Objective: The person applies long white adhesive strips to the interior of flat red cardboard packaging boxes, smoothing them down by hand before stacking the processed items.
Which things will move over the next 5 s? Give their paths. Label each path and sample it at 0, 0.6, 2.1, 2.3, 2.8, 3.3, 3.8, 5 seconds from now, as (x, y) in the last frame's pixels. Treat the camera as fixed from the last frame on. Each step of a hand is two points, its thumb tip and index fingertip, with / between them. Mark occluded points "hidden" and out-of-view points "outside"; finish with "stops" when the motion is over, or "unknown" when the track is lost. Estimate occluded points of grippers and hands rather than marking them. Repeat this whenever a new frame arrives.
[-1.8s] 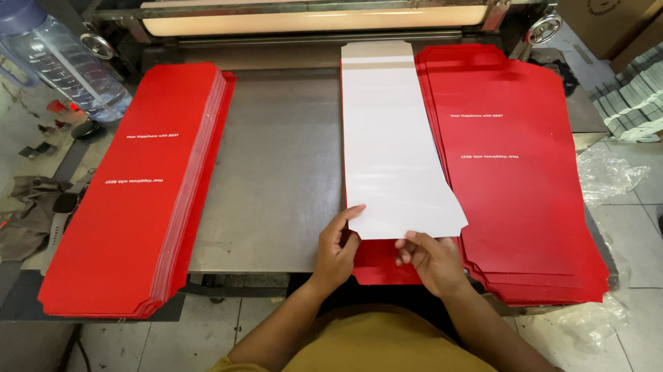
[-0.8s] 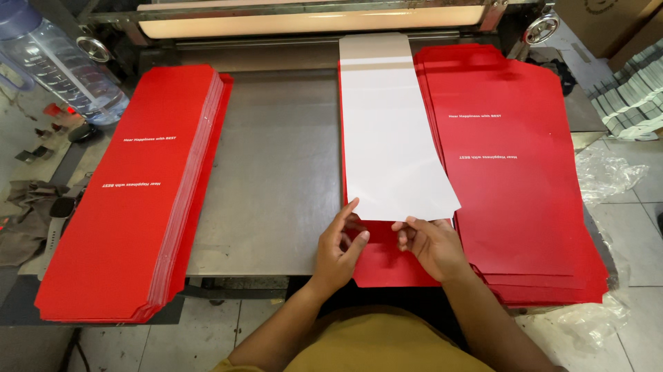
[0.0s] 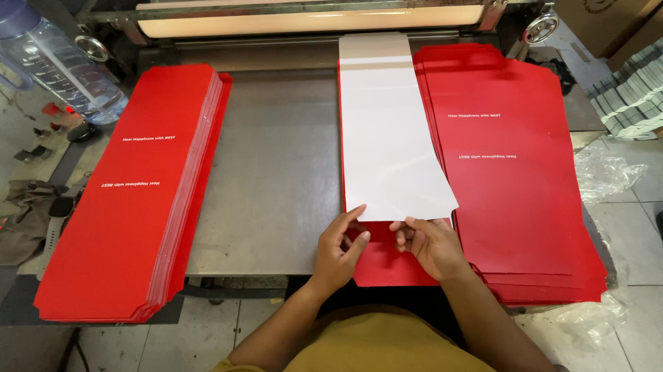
red and white die-cut cardboard sheet: (387, 124) (387, 124) (382, 83) (382, 83) (382, 83) (382, 83) (382, 83) hidden
red and white die-cut cardboard sheet: (385, 256) (385, 256) (385, 256) (385, 256) (385, 256) (385, 256) (385, 256) (385, 160)
left hand: (366, 233)/(364, 206) (367, 234)/(367, 208) (368, 234)/(370, 212) (368, 235)/(370, 212) (367, 235)/(371, 217) (367, 235)/(370, 217) (361, 229)/(361, 212) (331, 230)/(335, 218)
right hand: (409, 221)/(402, 219) (407, 220)/(402, 217) (401, 237)/(399, 208) (398, 241)/(395, 220) outside outside (382, 271)/(391, 261) (424, 269)/(425, 259)

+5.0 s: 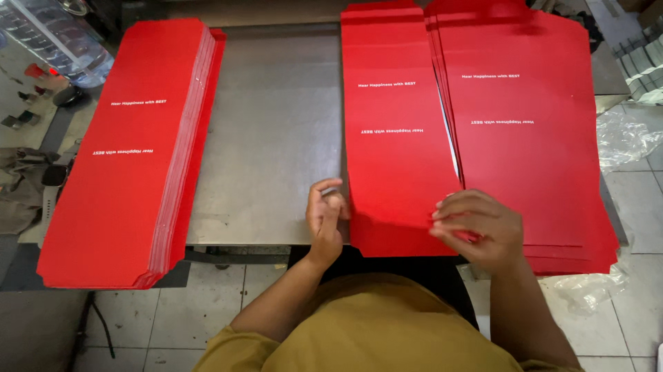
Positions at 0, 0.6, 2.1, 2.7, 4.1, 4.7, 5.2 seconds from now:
red and white die-cut cardboard sheet: (394, 122) (396, 125) (397, 123) (401, 122) (400, 118) (399, 97) (397, 89)
left hand: (333, 198)/(337, 186) (357, 208)/(366, 197) (347, 196)/(348, 172) (365, 216)/(368, 199) (355, 197)/(345, 165) (356, 199)/(364, 178) (361, 192)/(366, 181)
right hand: (431, 240)/(433, 229) (464, 199)/(473, 187) (466, 220)/(456, 189) (420, 245)/(449, 178) (439, 233)/(434, 242) (425, 212)/(422, 196) (420, 204)/(413, 187)

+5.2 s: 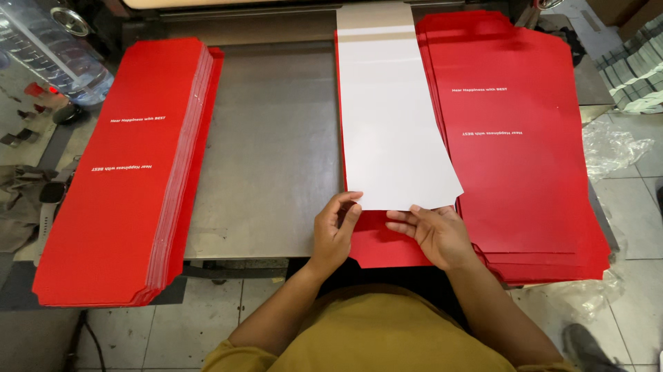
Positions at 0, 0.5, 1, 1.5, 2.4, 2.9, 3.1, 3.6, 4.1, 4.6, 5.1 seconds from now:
left hand: (357, 203)/(362, 191) (362, 204)/(365, 196) (362, 204)/(366, 196) (364, 206)/(367, 195) (369, 210)/(369, 197) stops

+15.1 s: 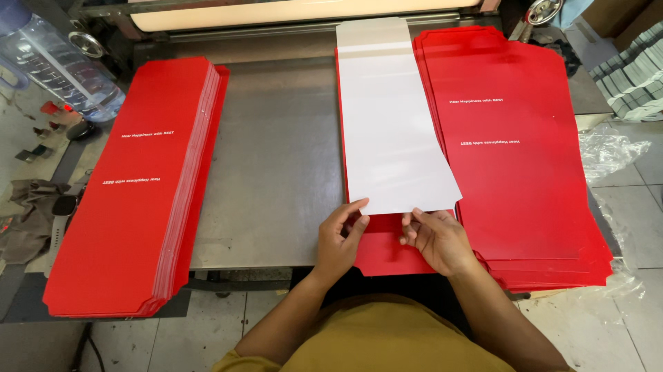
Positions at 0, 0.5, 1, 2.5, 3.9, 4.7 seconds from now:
red and white die-cut cardboard sheet: (387, 113) (387, 112) (387, 112) (386, 113) (378, 103) (378, 103)
left hand: (366, 214)/(368, 199) (365, 214)/(368, 198) (362, 212)/(367, 198) (361, 213)/(367, 199) (346, 212)/(346, 197) (344, 212)/(335, 193)
right hand: (417, 211)/(407, 216) (416, 211)/(406, 218) (416, 211)/(405, 219) (416, 213)/(405, 218) (431, 221)/(432, 194) (394, 275)/(391, 245)

